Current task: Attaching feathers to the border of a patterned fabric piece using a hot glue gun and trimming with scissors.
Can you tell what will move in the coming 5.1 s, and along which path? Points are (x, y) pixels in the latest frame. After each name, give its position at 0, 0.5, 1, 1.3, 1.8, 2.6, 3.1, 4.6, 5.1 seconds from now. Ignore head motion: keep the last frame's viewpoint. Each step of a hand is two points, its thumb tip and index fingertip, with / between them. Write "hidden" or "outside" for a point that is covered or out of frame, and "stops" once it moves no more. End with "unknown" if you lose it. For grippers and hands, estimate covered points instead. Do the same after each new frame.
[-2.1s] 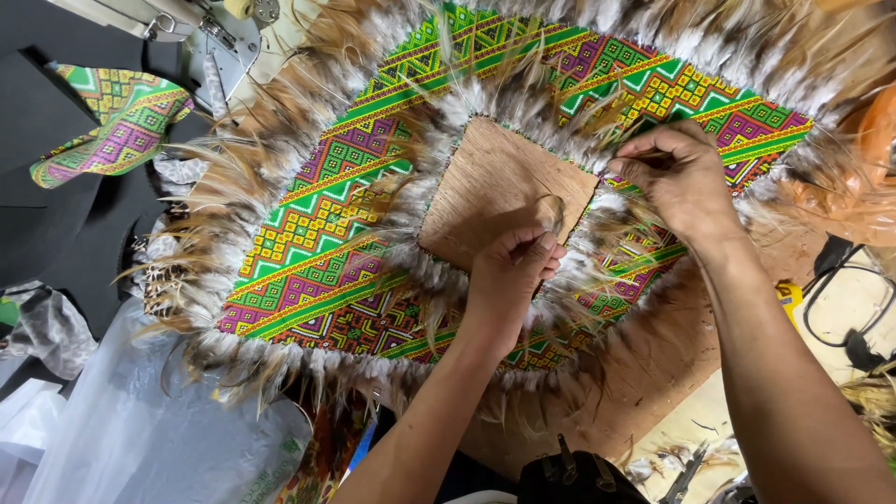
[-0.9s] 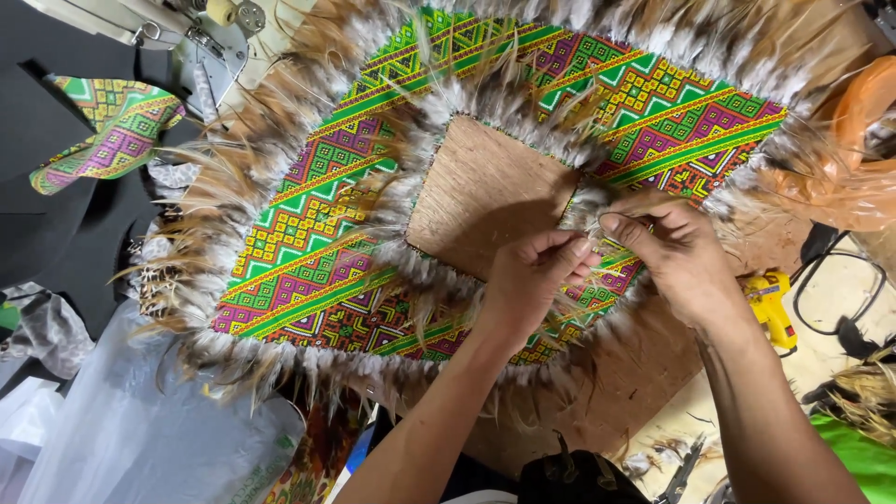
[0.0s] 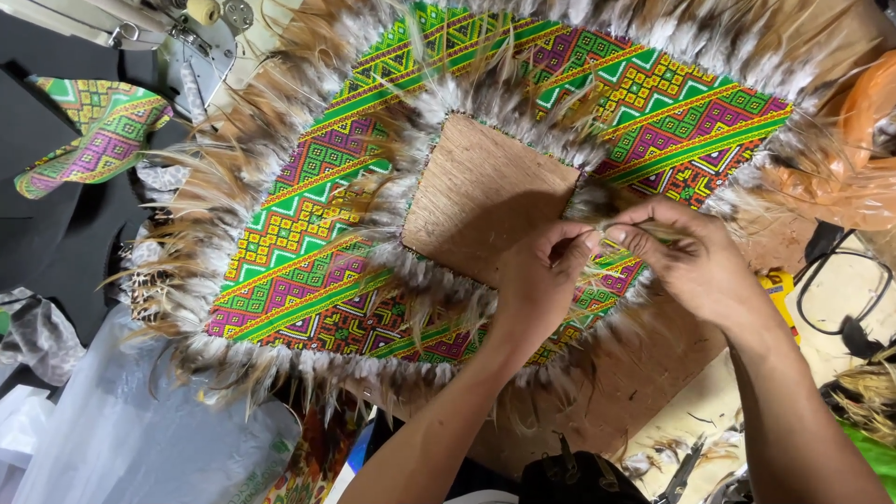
small brown and white feather: (605, 228) (607, 166) (599, 163) (599, 162) hidden hidden hidden hidden hidden
small brown and white feather: hidden hidden hidden hidden hidden hidden hidden (697, 470) (671, 403)
left hand: (594, 241)/(597, 240) (547, 201)/(545, 189) (545, 206)/(552, 193) (545, 207)/(551, 194) (547, 200)/(555, 188) (665, 475)/(660, 466) outside (683, 463)/(676, 444) (652, 407)/(651, 382)
right hand: (615, 234)/(609, 229) (614, 168)/(610, 171) (596, 169)/(608, 170) (597, 169)/(607, 167) (631, 160)/(625, 160) outside (735, 487)/(723, 489) outside/(725, 474) (690, 402)/(686, 399)

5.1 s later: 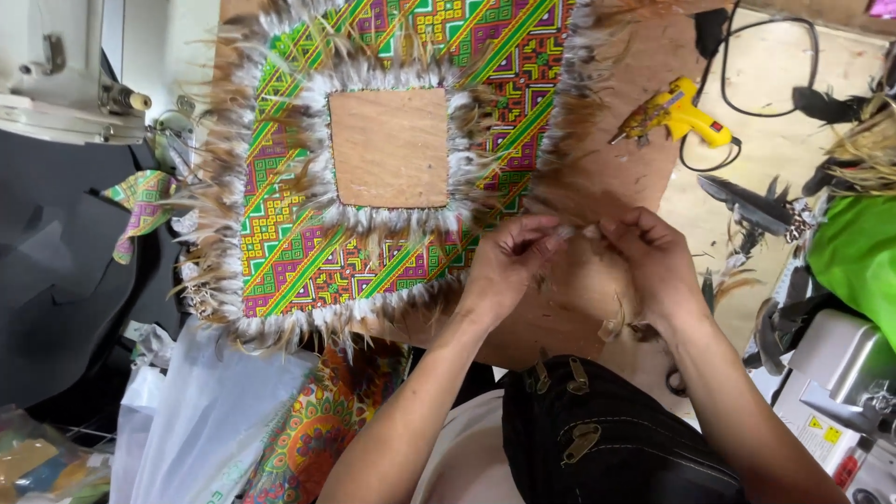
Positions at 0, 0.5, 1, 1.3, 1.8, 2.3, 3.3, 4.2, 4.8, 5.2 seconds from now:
yellow hot glue gun: (680, 115) (680, 115) (680, 115) (680, 115) (680, 115) (680, 115) (680, 115) (674, 113) (523, 55) (485, 51)
small brown and white feather: (584, 230) (504, 205) (467, 98) (452, 83) (438, 76) (442, 73) hidden hidden hidden hidden
left hand: (560, 237)/(559, 220) (513, 225)/(512, 193) (423, 130)/(432, 128) (410, 122)/(414, 119) (411, 124)/(413, 118) (410, 124)/(415, 116) (405, 128)/(413, 114) (554, 335)/(555, 336) (501, 317)/(514, 307) (490, 314)/(501, 301)
right hand: (604, 223)/(601, 223) (519, 221)/(506, 210) (475, 99)/(472, 99) (460, 76)/(460, 82) (438, 82)/(445, 75) (446, 77)/(450, 70) (705, 153)/(704, 141) (689, 141)/(699, 119) (518, 76)/(509, 55) (481, 76)/(493, 64)

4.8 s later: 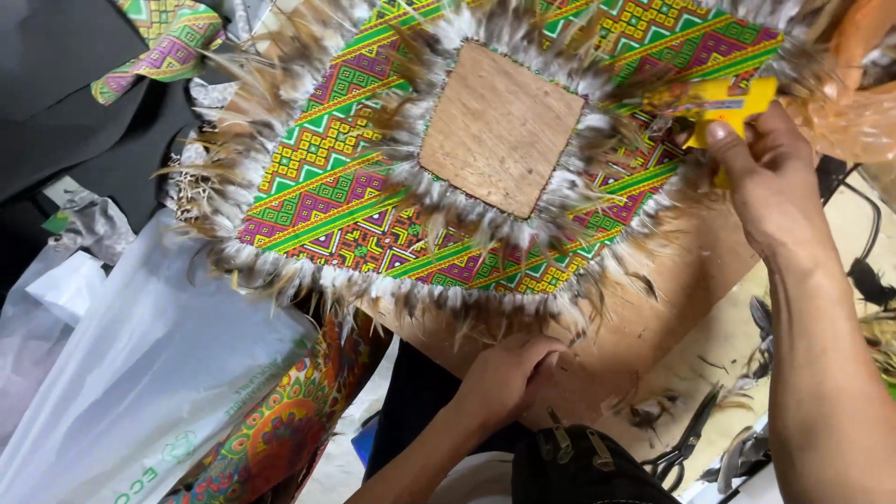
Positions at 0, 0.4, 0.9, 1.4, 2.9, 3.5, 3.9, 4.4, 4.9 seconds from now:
yellow hot glue gun: (721, 108) (670, 81) (665, 82) (817, 252) (786, 245) stops
small brown and white feather: hidden hidden hidden hidden (713, 378) (635, 212) (607, 93) (604, 97) (599, 98)
left hand: (554, 359)/(564, 352) (542, 351)/(553, 341) (539, 347)/(550, 336) (569, 351)/(575, 334) (700, 389)/(692, 377) (618, 209)/(627, 207) (533, 125)/(534, 124) stops
right hand: (712, 127)/(711, 101) (663, 106)/(678, 100) (656, 105)/(684, 106) (817, 254)/(813, 270) (703, 384)/(708, 393) (641, 215)/(638, 212) (613, 91)/(615, 95) (599, 100)/(602, 98) (593, 101)/(598, 103)

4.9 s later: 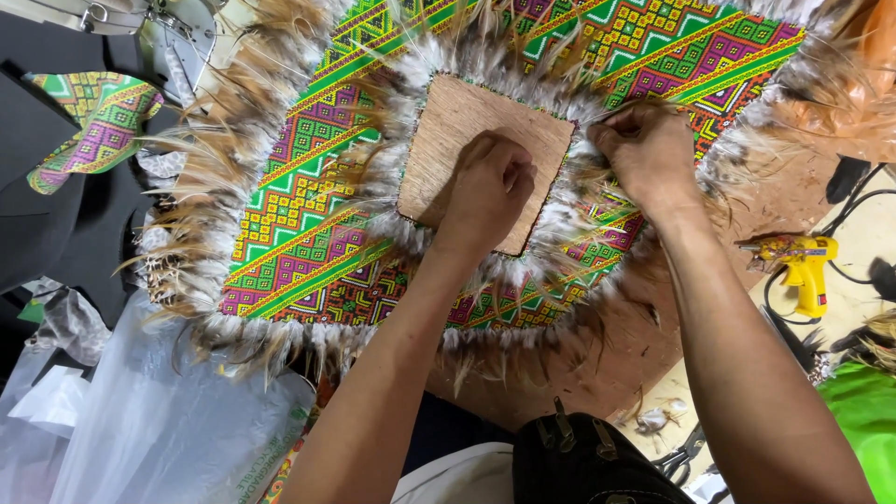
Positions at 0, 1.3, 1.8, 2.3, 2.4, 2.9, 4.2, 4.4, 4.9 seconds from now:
black scissors: (686, 451) (686, 451) (686, 451) (686, 451) (686, 451) (686, 451) (721, 456) (688, 441) (613, 374)
left hand: (528, 173)/(525, 164) (515, 173)/(521, 168) outside/(556, 499) (444, 489)/(446, 474) (434, 490)/(436, 476) (467, 479)/(472, 462) (494, 350)/(502, 334) (502, 354)/(503, 347) (518, 343)/(522, 357)
right hand: (590, 132)/(595, 132) (657, 458)/(653, 468) outside outside outside outside (717, 474)/(706, 471) (700, 476)/(691, 435) (695, 441)/(660, 400)

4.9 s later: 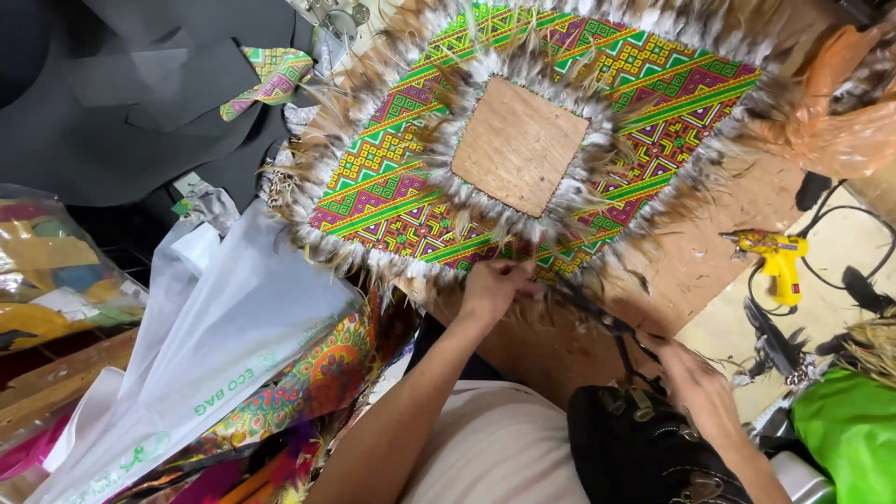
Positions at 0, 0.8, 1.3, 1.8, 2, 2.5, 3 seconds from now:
black scissors: (612, 323) (589, 256) (591, 255) (609, 269) (621, 296) (649, 311) (585, 254)
left hand: (533, 262)/(535, 279) (514, 266)/(501, 265) (515, 267)/(502, 263) (526, 256)/(509, 266) (558, 261)/(533, 203) (568, 354)/(576, 358) (487, 280)/(498, 270)
right hand: (681, 385)/(650, 344) (610, 293)/(614, 272) (613, 288)/(610, 270) (639, 299)/(624, 278) (651, 335)/(637, 312) (667, 346)/(658, 313) (608, 291)/(603, 263)

